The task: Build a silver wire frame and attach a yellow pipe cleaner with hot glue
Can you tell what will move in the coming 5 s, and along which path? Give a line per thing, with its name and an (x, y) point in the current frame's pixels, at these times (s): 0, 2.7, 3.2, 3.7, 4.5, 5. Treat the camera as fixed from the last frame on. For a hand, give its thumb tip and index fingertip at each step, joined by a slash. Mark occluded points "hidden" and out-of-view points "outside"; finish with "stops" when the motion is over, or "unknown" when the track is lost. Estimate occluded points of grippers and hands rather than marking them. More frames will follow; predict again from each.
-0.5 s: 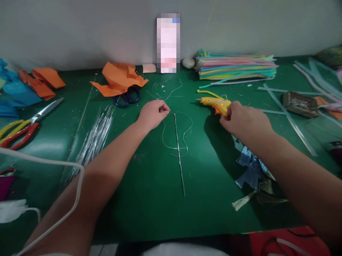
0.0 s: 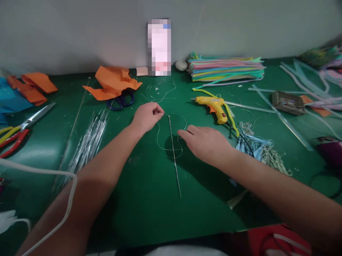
thin curved silver wire: (181, 134) (197, 135) stops
thin curved silver wire: hidden hidden hidden (245, 93) (197, 141) (197, 141)

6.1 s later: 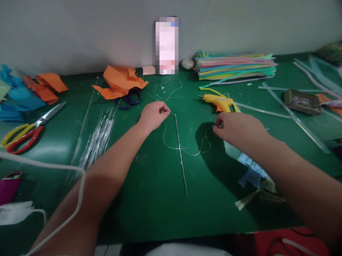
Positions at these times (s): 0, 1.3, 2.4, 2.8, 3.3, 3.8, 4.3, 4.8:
thin curved silver wire: (204, 139) (188, 133) stops
right hand: (215, 128)/(220, 128) (184, 113)/(183, 115) stops

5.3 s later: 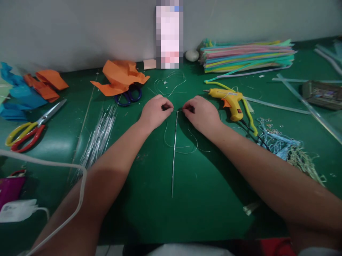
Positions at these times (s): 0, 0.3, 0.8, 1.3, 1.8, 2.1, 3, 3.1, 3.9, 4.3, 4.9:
left hand: (171, 110)/(172, 110) (171, 110)/(172, 110) (171, 107)/(173, 106) (175, 144)/(175, 143) (173, 147)/(175, 145) (172, 147)/(171, 147) (165, 144)/(167, 145) (165, 144)/(166, 146) (178, 147)/(177, 147) (172, 146)/(171, 148) (168, 146)/(168, 147)
right hand: (186, 110)/(184, 111) (185, 109)/(185, 111) (189, 98)/(188, 100) (185, 151)/(185, 150) (177, 181)/(173, 179) (179, 181)/(175, 180) (182, 181)/(180, 180) stops

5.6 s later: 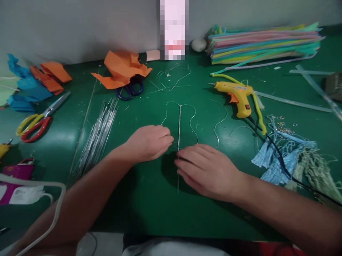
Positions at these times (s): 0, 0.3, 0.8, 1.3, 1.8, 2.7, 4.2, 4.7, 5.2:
thin curved silver wire: (164, 120) (164, 120) (164, 120) (164, 120) (164, 119) (161, 125) stops
thin curved silver wire: (190, 124) (191, 124) (191, 125) (188, 125) (188, 123) (189, 125) (197, 127) (196, 126) (193, 127)
left hand: (171, 143)/(169, 143) (171, 143)/(169, 144) (174, 144)/(178, 140) (175, 145)/(181, 141) (175, 141)/(181, 136) (174, 105)/(176, 105) stops
right hand: (181, 168)/(178, 164) (189, 148)/(189, 146) (190, 150)/(189, 150) (192, 147)/(192, 150) (191, 146)/(192, 144) (189, 103)/(188, 105) stops

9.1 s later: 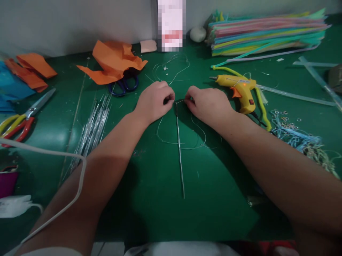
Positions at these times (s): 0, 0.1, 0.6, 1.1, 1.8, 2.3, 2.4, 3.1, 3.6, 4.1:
thin curved silver wire: (159, 124) (159, 124) (159, 125) (159, 125) (159, 124) (158, 125) (158, 125) (159, 125) (159, 125) (169, 125)
thin curved silver wire: (194, 123) (195, 123) (194, 123) (194, 123) (194, 123) (193, 123) (193, 123) (191, 124) (193, 121) (202, 117)
right hand: (187, 100)/(190, 98) (187, 99)/(190, 98) (187, 100)/(190, 98) (187, 100)/(190, 98) (187, 100)/(190, 98) (187, 100)/(190, 98) (187, 100)/(189, 98) (188, 101)/(188, 100) (196, 93)/(194, 95) (202, 91)/(203, 95)

